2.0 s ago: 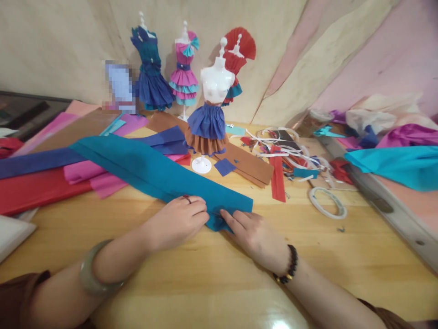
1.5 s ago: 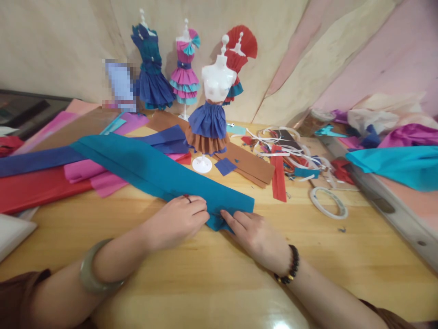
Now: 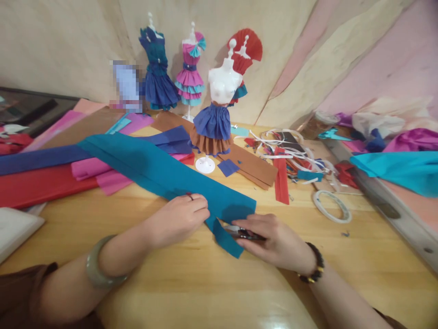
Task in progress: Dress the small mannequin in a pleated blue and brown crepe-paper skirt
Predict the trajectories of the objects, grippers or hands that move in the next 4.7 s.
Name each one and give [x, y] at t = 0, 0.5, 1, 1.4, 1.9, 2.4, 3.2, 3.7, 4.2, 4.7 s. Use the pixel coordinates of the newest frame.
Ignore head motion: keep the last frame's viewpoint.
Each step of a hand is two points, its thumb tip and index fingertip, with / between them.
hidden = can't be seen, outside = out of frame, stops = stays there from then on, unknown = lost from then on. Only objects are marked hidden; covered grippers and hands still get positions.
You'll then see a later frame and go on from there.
small black thread snips: [241, 232] [261, 197] [235, 222] [232, 225] [227, 224] stops
right hand: [238, 239]/[229, 227] [255, 202]/[251, 191] [230, 225]/[224, 213] [231, 227]/[223, 214] [227, 227]/[222, 214] stops

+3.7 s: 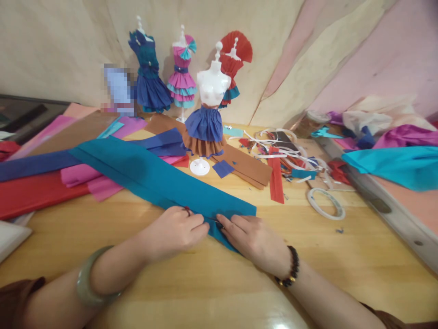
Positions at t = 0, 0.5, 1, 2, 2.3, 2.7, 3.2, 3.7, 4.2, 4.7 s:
long teal crepe-paper sheet: [166, 183] [166, 183] [165, 183] [172, 179] [173, 181] [173, 185] stops
small black thread snips: [219, 224] [219, 224] [220, 227] [222, 229] [226, 228] [228, 229] [228, 230] [230, 231] [236, 232] [233, 231]
left hand: [200, 224]/[202, 228] [200, 223]/[200, 230] [202, 224]/[202, 230] [196, 220]/[194, 225] [194, 220]/[193, 227] [199, 224]/[201, 227] stops
right hand: [225, 231]/[216, 218] [225, 230]/[216, 217] [222, 230]/[216, 216] [222, 232]/[217, 218] [227, 231]/[220, 218] [229, 230]/[221, 218] [230, 231]/[221, 219] [231, 232]/[222, 219] stops

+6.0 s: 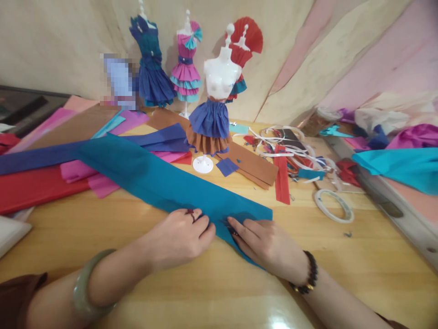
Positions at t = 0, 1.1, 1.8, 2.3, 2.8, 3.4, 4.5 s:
small black thread snips: [233, 232] [230, 231] [229, 230] [225, 226] [222, 224] hidden hidden

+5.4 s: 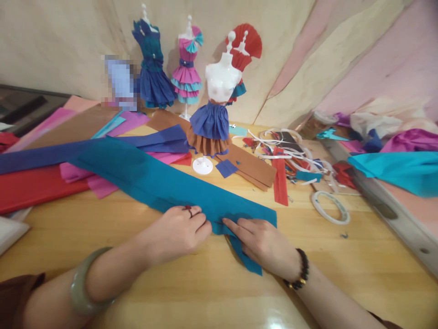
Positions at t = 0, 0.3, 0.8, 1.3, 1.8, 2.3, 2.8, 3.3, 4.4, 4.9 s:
small black thread snips: hidden hidden hidden hidden hidden hidden hidden [224, 222] [235, 233] [236, 233]

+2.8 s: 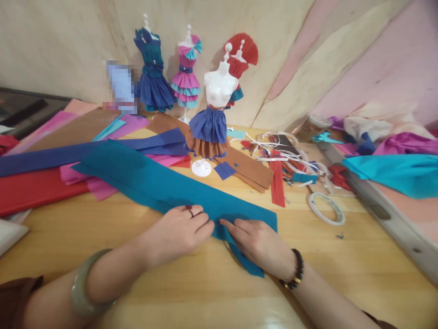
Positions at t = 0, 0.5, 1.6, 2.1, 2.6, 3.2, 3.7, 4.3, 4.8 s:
long teal crepe-paper sheet: [175, 187] [177, 188] [180, 191] stops
small black thread snips: hidden [222, 223] [234, 234] [234, 235] [232, 234] [223, 232] stops
left hand: [203, 228]/[207, 228] [196, 219]/[197, 222] [201, 226]/[204, 227] [204, 230]/[207, 231] stops
right hand: [233, 233]/[220, 223] [234, 231]/[222, 221] [232, 235]/[223, 222] [235, 235]/[226, 224] [230, 236]/[222, 222] [224, 236]/[219, 222] stops

